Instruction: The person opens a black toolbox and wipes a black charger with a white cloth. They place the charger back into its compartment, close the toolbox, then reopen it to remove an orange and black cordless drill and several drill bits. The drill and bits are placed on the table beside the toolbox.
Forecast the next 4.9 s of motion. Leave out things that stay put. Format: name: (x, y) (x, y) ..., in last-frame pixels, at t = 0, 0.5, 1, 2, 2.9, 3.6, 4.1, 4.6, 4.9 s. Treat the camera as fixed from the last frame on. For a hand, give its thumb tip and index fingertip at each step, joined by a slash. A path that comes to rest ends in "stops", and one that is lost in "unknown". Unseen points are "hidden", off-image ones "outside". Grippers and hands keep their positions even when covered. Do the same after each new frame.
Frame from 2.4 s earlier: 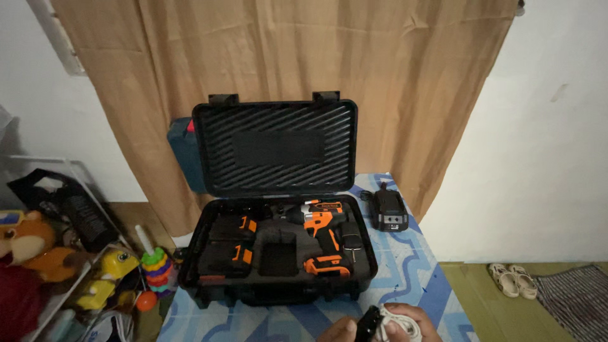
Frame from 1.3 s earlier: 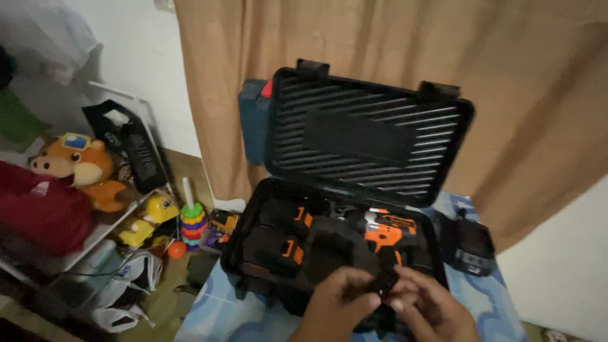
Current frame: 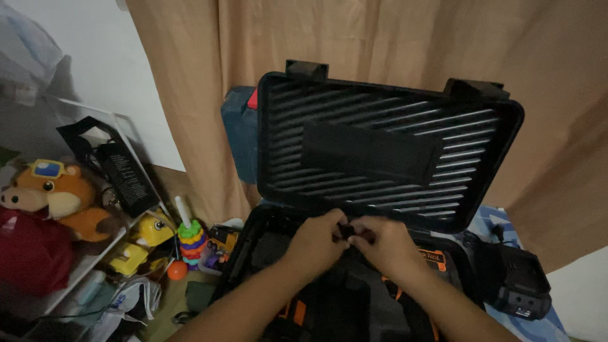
black battery charger: (518, 281) (518, 281) (518, 281) (512, 274) (510, 266) outside outside outside outside
small black socket bit: (346, 231) (334, 239) hidden hidden hidden hidden hidden hidden hidden
left hand: (349, 244)/(344, 233) (325, 246)/(324, 233) (319, 253)/(320, 246) (516, 325)/(511, 314) (556, 302)/(534, 259) outside outside outside outside
right hand: (352, 241)/(351, 231) (349, 265)/(350, 239) (353, 264)/(354, 246) (539, 248)/(546, 235) (574, 295)/(564, 281) outside outside outside outside

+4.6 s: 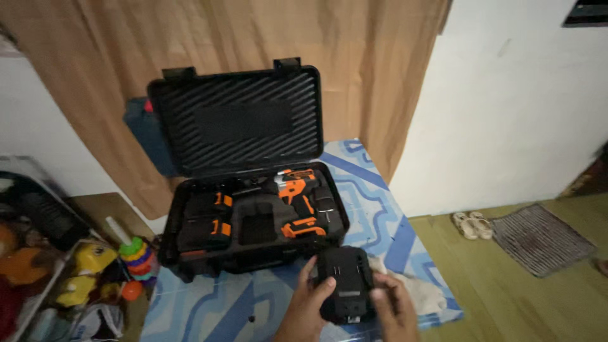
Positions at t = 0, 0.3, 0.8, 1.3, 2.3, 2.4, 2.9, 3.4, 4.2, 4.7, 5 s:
black battery charger: (346, 283) (339, 261) (333, 257) (342, 253) (336, 245) (337, 246) (335, 246) (333, 243) (328, 252) (323, 246) (333, 257)
white cloth: (418, 292) (420, 297) (350, 247) (359, 255) (352, 267) (352, 264) (348, 279) (352, 273) (357, 254) (360, 265) (362, 240)
left hand: (329, 278)/(318, 260) (325, 266)/(313, 241) (339, 267)/(318, 235) (347, 276)/(323, 234) (333, 266)/(309, 227) (333, 267)/(308, 229) (332, 266)/(307, 229) (330, 267)/(304, 230) (330, 274)/(304, 230) (310, 259)/(305, 225) (317, 265)/(312, 229)
right hand: (378, 290)/(381, 276) (381, 297)/(373, 270) (359, 279)/(351, 250) (370, 278)/(356, 255) (356, 291)/(348, 258) (356, 290)/(348, 254) (353, 303)/(341, 264) (356, 303)/(345, 264) (363, 269)/(352, 247) (372, 277)/(361, 252) (374, 255)/(362, 231)

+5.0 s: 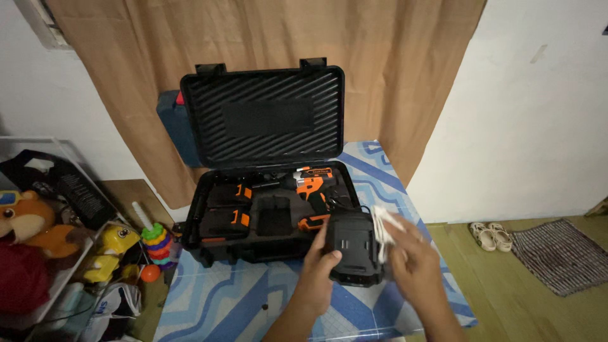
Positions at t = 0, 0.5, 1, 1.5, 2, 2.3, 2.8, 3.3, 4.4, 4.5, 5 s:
black battery charger: (352, 248) (345, 241) (339, 244) (343, 235) (348, 223) (347, 230) (348, 232) (344, 228) (341, 233) stops
white cloth: (384, 233) (376, 248) (371, 259) (385, 265) (359, 260) (385, 239) (387, 240) (376, 244) (363, 243) (373, 232) (367, 230)
left hand: (337, 254)/(333, 221) (330, 251)/(328, 216) (319, 249)/(324, 220) (325, 237)/(317, 216) (337, 226)/(322, 207) (337, 231)/(320, 211) (337, 233)/(320, 216) (335, 229)/(317, 216) (317, 230)/(341, 226) stops
right hand: (393, 249)/(383, 225) (388, 266)/(378, 240) (386, 277)/(375, 253) (398, 278)/(389, 254) (361, 285)/(349, 258) (384, 269)/(377, 240) (387, 267)/(378, 239) (378, 269)/(370, 244) (372, 262)/(364, 238) (379, 253)/(372, 227) (369, 250)/(366, 223)

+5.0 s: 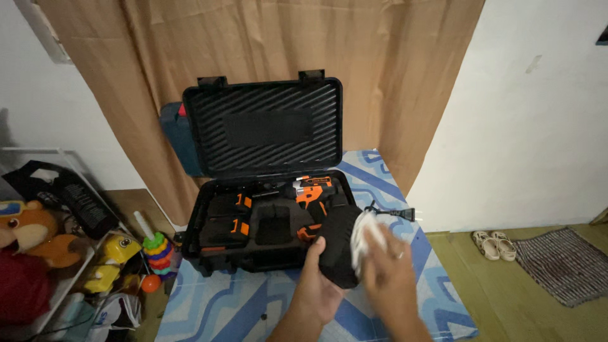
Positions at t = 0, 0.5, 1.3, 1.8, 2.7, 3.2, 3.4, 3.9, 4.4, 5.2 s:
black battery charger: (340, 246) (339, 241) (344, 245) (361, 247) (367, 247) (363, 242) (358, 241) (356, 242) (353, 248) (365, 259)
white cloth: (367, 239) (351, 251) (373, 251) (368, 300) (393, 300) (390, 218) (362, 241) (376, 216) (371, 219) (396, 255)
left hand: (318, 242)/(340, 237) (315, 242)/(340, 239) (330, 251)/(338, 232) (333, 251)/(320, 225) (345, 268)/(345, 227) (360, 277)/(337, 221) (357, 281)/(333, 225) (351, 277)/(329, 223) (354, 280)/(328, 225) (373, 305)/(341, 227)
right hand: (368, 259)/(365, 232) (359, 274)/(350, 247) (375, 263)/(376, 243) (364, 285)/(370, 259) (409, 271)/(393, 251) (406, 251)/(394, 219) (376, 272)/(357, 244) (391, 236)/(374, 213) (388, 242)/(370, 218) (395, 240)/(389, 224)

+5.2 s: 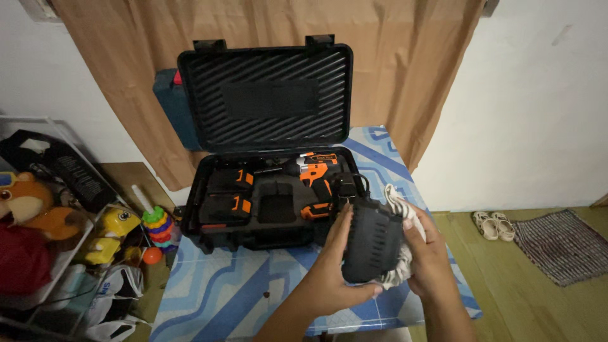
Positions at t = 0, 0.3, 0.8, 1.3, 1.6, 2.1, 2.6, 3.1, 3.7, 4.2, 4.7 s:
black battery charger: (371, 241) (367, 236) (351, 214) (350, 214) (353, 227) (346, 229) (344, 224) (354, 221) (349, 217) (340, 202) (338, 210)
white cloth: (404, 237) (418, 211) (353, 241) (349, 244) (371, 197) (375, 221) (374, 237) (390, 249) (387, 234) (362, 239) (370, 254)
left hand: (379, 290)/(348, 207) (368, 276)/(342, 204) (364, 249)/(325, 190) (362, 249)/(323, 191) (359, 257)/(333, 199) (355, 261)/(327, 202) (353, 255)/(321, 199) (355, 255)/(336, 206) (322, 214)/(341, 205) (314, 210)/(327, 206) (306, 213)/(329, 205)
right hand: (404, 222)/(397, 205) (422, 223)/(413, 196) (362, 260)/(343, 236) (358, 261)/(341, 238) (379, 230)/(363, 201) (382, 244)/(370, 217) (381, 258)/(366, 228) (397, 222)/(383, 205) (395, 228)/(393, 207) (363, 256)/(355, 236) (369, 259)/(376, 235)

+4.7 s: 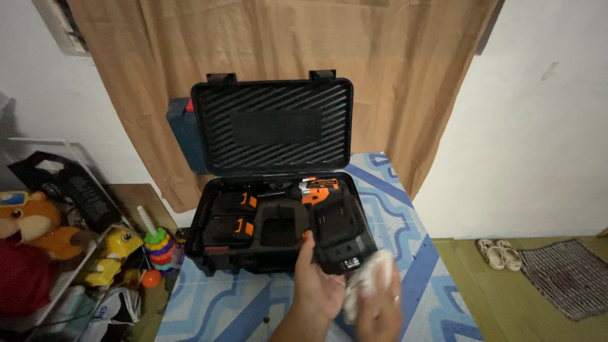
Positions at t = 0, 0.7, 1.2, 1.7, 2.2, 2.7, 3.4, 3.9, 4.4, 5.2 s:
black battery charger: (340, 234) (347, 237) (348, 247) (364, 265) (307, 237) (269, 207) (275, 219) stops
white cloth: (371, 277) (346, 306) (417, 292) (444, 306) hidden hidden hidden hidden hidden hidden
left hand: (310, 237)/(332, 229) (312, 239)/(333, 232) (312, 243)/(329, 234) (329, 263)/(337, 248) (267, 235)/(284, 216) (245, 196)/(249, 190) (266, 234)/(251, 198) (274, 236)/(254, 197) (274, 235)/(262, 199) (264, 242)/(265, 207)
right hand: (370, 282)/(376, 259) (353, 297)/(347, 277) (417, 299)/(414, 276) (356, 274)/(348, 255) (349, 206)/(348, 187) (284, 185)/(287, 178) (284, 210)/(289, 201) (284, 211)/(290, 202) (283, 212)/(289, 200) (280, 215)/(283, 202)

